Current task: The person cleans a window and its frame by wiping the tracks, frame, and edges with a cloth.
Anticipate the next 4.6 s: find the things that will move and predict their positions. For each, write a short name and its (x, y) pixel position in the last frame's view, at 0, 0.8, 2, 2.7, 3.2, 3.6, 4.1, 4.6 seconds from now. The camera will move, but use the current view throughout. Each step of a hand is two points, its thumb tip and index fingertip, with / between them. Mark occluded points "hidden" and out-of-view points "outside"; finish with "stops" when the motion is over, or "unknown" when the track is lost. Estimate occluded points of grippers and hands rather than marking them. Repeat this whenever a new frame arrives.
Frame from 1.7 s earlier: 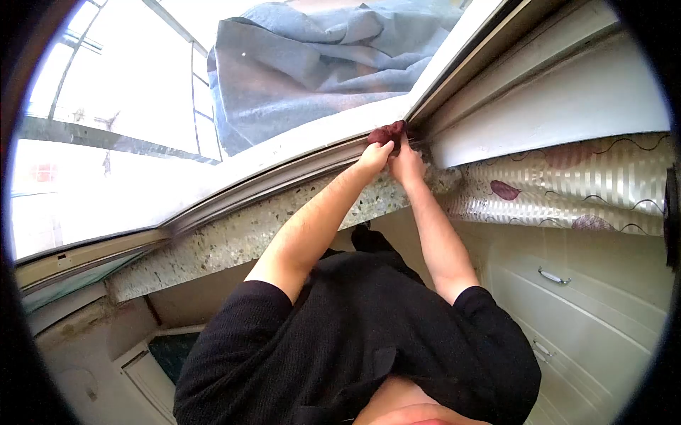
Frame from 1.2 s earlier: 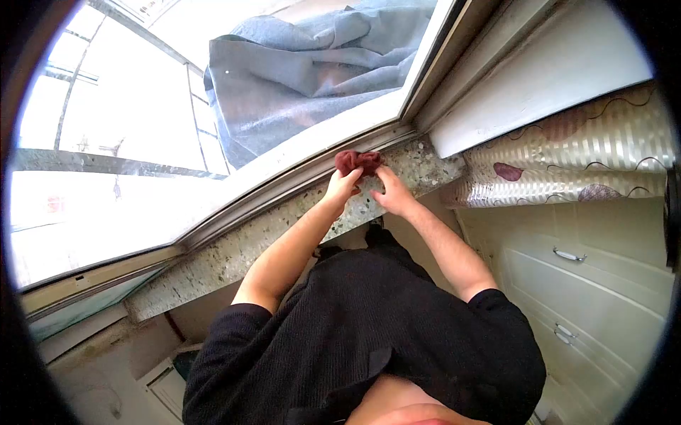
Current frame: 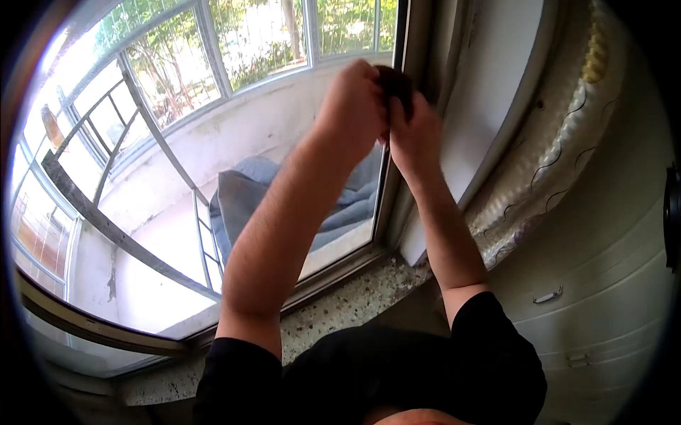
dark red cloth: (394, 85) outside hidden hidden (62, 101) outside outside (69, 148)
left hand: (370, 71)/(388, 86) outside unknown
right hand: (395, 98)/(399, 89) outside unknown

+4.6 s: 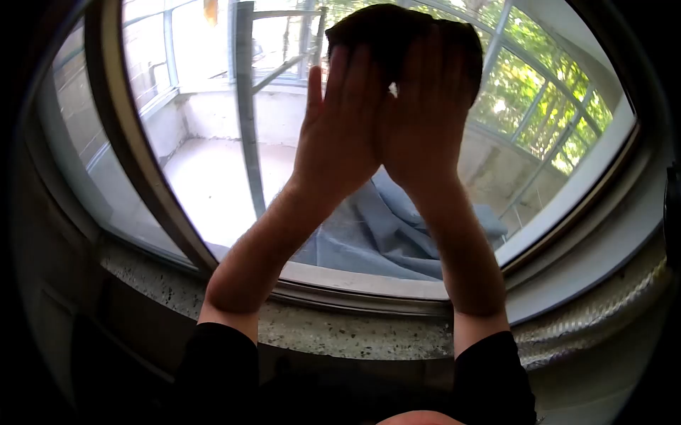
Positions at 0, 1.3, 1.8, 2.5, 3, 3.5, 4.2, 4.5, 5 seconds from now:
dark red cloth: (399, 37) (322, 104) (537, 198) (494, 204) (247, 156) (191, 155) (332, 210) (459, 236) (504, 253)
left hand: (380, 115)/(375, 71) (341, 176)/(314, 130) (507, 232)/(517, 207) (463, 234)/(475, 213) (258, 199)/(244, 176) (217, 193)/(193, 167) (347, 244)/(330, 216) (442, 272)/(447, 243) (496, 296)/(499, 280)
right hand: (383, 89)/(415, 42) (314, 150)/(313, 114) (525, 218)/(544, 203) (474, 220)/(506, 206) (235, 189)/(237, 157) (179, 190)/(177, 166) (334, 238)/(331, 217) (457, 258)/(466, 240) (492, 267)/(503, 251)

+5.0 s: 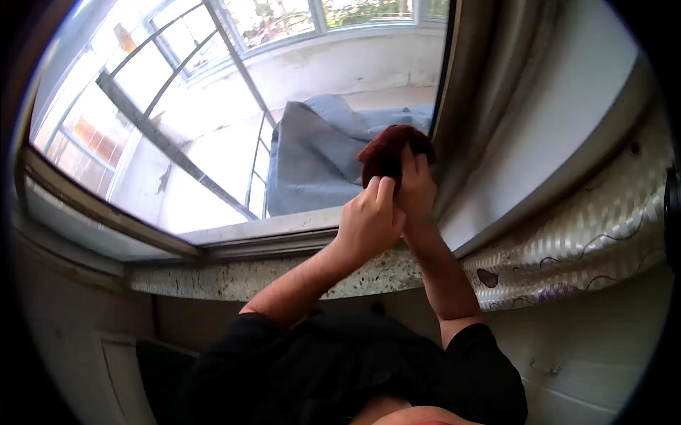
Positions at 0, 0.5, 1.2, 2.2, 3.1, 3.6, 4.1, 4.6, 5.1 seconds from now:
dark red cloth: (394, 147) (307, 150) (140, 210) (241, 191) (381, 195) (234, 210) (179, 228) (203, 229) (331, 210)
left hand: (393, 210)/(391, 187) (299, 175)/(305, 168) (142, 218)/(146, 213) (234, 203)/(239, 199) (372, 212)/(366, 218) (229, 223)/(229, 226) (181, 235)/(188, 237) (208, 235)/(208, 233) (327, 222)/(330, 216)
right hand: (391, 170)/(400, 144) (305, 166)/(308, 158) (140, 220)/(141, 216) (242, 200)/(243, 193) (402, 197)/(381, 191) (234, 218)/(235, 212) (172, 237)/(172, 233) (200, 237)/(199, 233) (328, 220)/(332, 213)

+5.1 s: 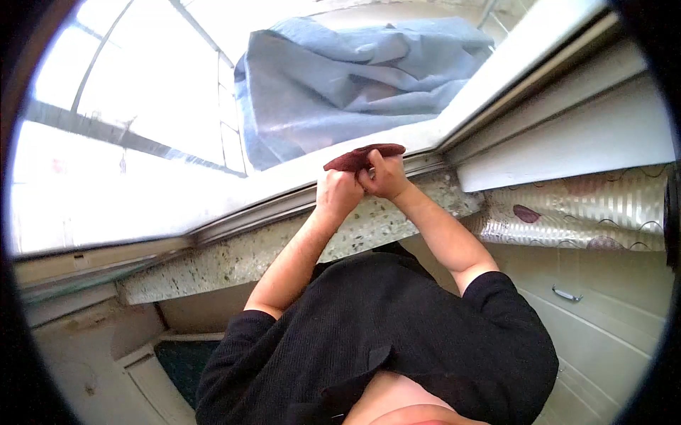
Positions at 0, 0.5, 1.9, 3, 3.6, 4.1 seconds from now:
dark red cloth: (362, 156) (437, 139) (181, 234) (417, 154) (499, 86) hidden
left hand: (360, 172)/(362, 163) (446, 152)/(442, 152) (187, 240)/(186, 235) (424, 177)/(421, 172) (497, 117)/(489, 116) unknown
right hand: (359, 169)/(366, 160) (436, 148)/(441, 140) (195, 251)/(183, 237) (428, 163)/(429, 155) (493, 119)/(507, 95) unknown

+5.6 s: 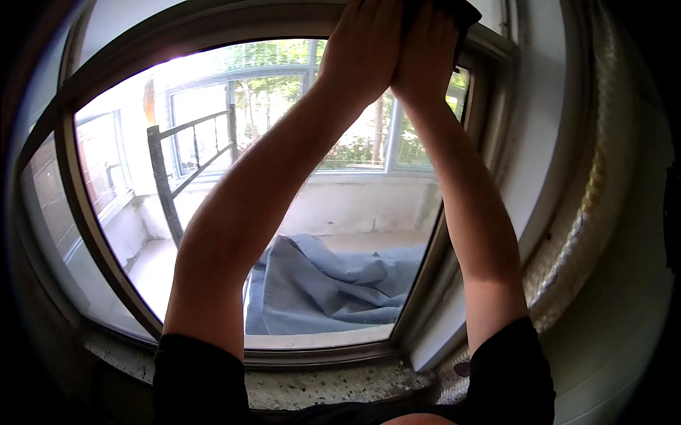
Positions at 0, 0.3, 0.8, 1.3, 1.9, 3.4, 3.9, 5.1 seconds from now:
dark red cloth: (447, 15) outside (111, 49) (63, 96) (100, 64) (492, 107) (483, 206) (509, 83)
left hand: (393, 35)/outside (269, 30)/outside (102, 90)/(93, 67) (67, 130)/(58, 109) (106, 98)/(100, 79) (471, 142)/(495, 115) (464, 242)/(477, 212) (489, 90)/(499, 65)
right hand: (402, 29)/(432, 3) (295, 16)/outside (115, 70)/(116, 42) (64, 113)/(63, 92) (116, 77)/(112, 51) (479, 128)/(509, 113) (449, 213)/(466, 199) (473, 87)/(510, 69)

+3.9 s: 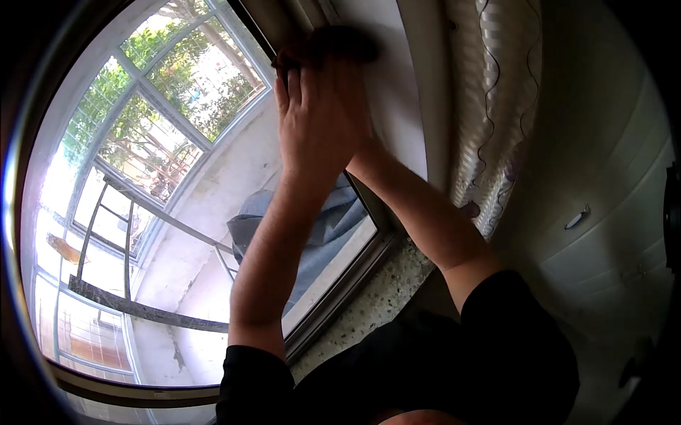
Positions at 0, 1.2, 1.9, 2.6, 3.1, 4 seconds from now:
dark red cloth: (330, 46) outside (363, 102) (387, 199) (402, 227) (378, 167)

